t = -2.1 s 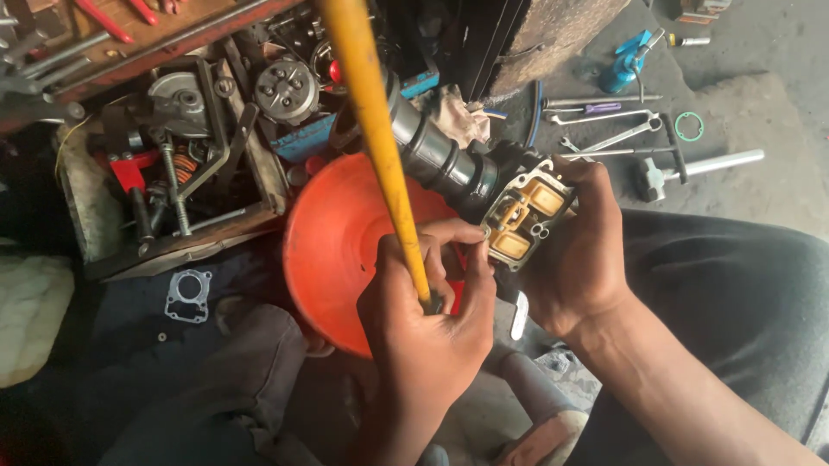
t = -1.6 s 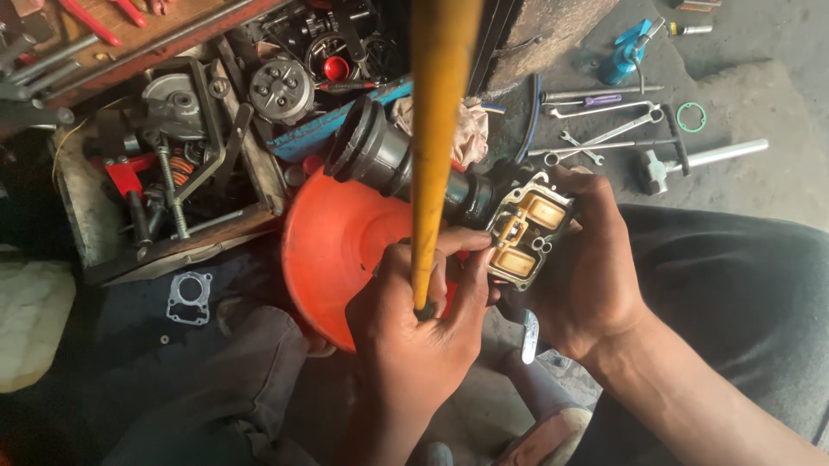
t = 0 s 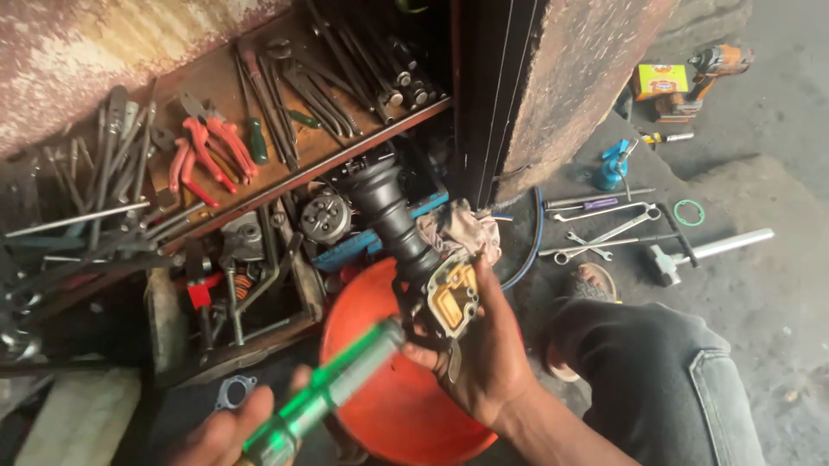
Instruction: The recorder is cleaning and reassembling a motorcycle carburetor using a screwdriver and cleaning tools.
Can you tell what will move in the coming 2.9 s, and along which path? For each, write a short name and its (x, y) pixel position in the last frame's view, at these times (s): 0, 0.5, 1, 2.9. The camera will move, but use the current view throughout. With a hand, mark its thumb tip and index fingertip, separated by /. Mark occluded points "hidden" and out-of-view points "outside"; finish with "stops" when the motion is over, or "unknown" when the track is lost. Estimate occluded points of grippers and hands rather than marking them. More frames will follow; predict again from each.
carburetor with yellow floats and black intake hose: (440, 295) (434, 329) (440, 336) (411, 386)
long yellow-shaft screwdriver with green handle: hidden (335, 429) hidden (268, 255)
right hand: (488, 264)/(424, 273) (471, 283)/(427, 312) (475, 296)/(427, 324) (428, 348)/(406, 382)

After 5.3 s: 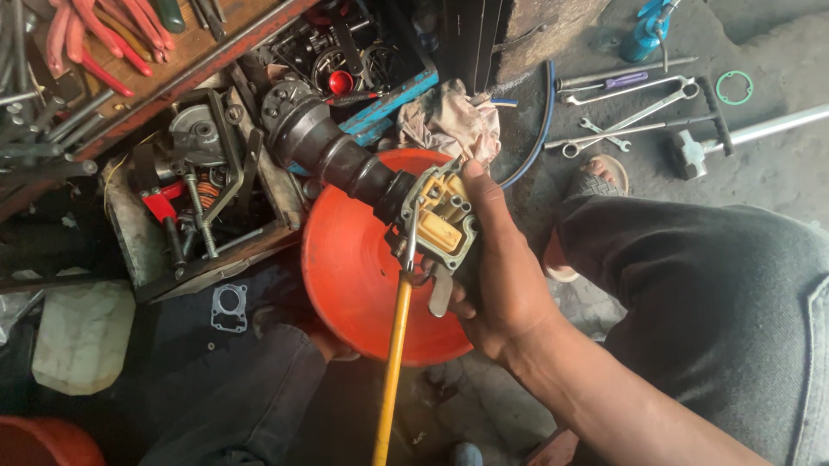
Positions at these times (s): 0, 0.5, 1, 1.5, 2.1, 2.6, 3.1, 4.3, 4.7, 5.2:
carburetor with yellow floats and black intake hose: (434, 217) (430, 217) (382, 268) (407, 308) (430, 310) (419, 296) (417, 297) (448, 224) (438, 249) (460, 273)
long yellow-shaft screwdriver with green handle: hidden hidden (234, 244) (304, 168) (320, 203) (319, 183) (271, 191) (382, 267) (377, 198) (377, 198)
right hand: (481, 167)/(425, 214) (475, 167)/(425, 226) (411, 209)/(379, 262) (394, 255)/(394, 288) (409, 263)/(424, 299) (409, 243)/(403, 287) (418, 240)/(404, 295) (497, 176)/(445, 215) (482, 196)/(444, 220) (504, 234)/(491, 244)

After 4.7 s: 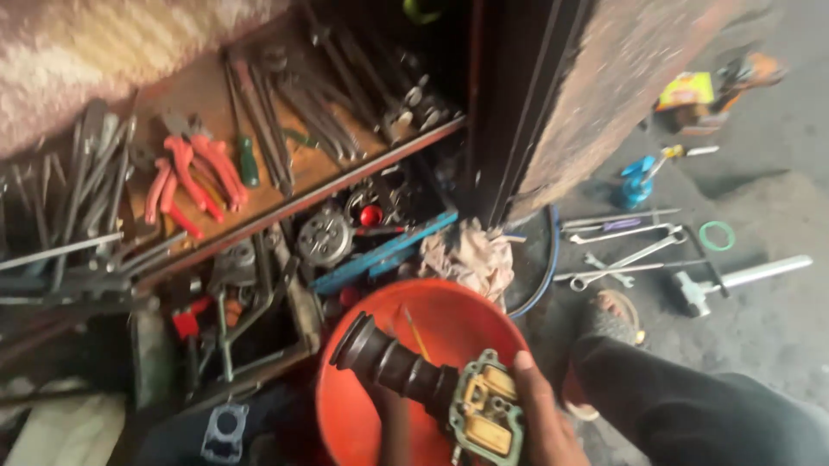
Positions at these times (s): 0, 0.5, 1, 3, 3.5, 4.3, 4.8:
carburetor with yellow floats and black intake hose: (482, 410) (497, 425) (486, 388) (521, 442) outside outside outside
small green-handled screwdriver: (298, 136) (289, 149) (228, 200) hidden hidden hidden outside
left hand: (400, 314)/(391, 307) (281, 153)/(286, 141) (258, 207)/(235, 185) unknown
right hand: (524, 358)/(483, 375) (541, 384)/(523, 387) (533, 347)/(486, 377) (558, 394)/(509, 421) (554, 408)/(503, 454) (546, 428)/(520, 435) (513, 461)/(507, 461)

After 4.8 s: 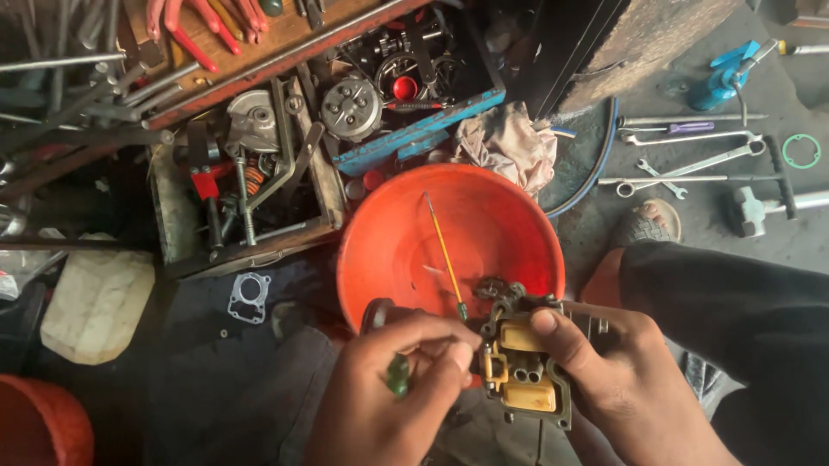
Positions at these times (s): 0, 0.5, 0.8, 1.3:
carburetor with yellow floats and black intake hose: (525, 362) (529, 383) (530, 407) (541, 402)
small green-handled screwdriver: (399, 375) (429, 391) (424, 410) (409, 413)
thin metal float pin: hidden (480, 369) (477, 260) (477, 260)
left hand: (459, 349)/(473, 347) (482, 391)/(471, 393) (482, 418)/(476, 410) (481, 412)/(464, 403)
right hand: (541, 325)/(531, 330) (516, 370)/(521, 358) (514, 377)/(522, 374) (531, 365)/(536, 353)

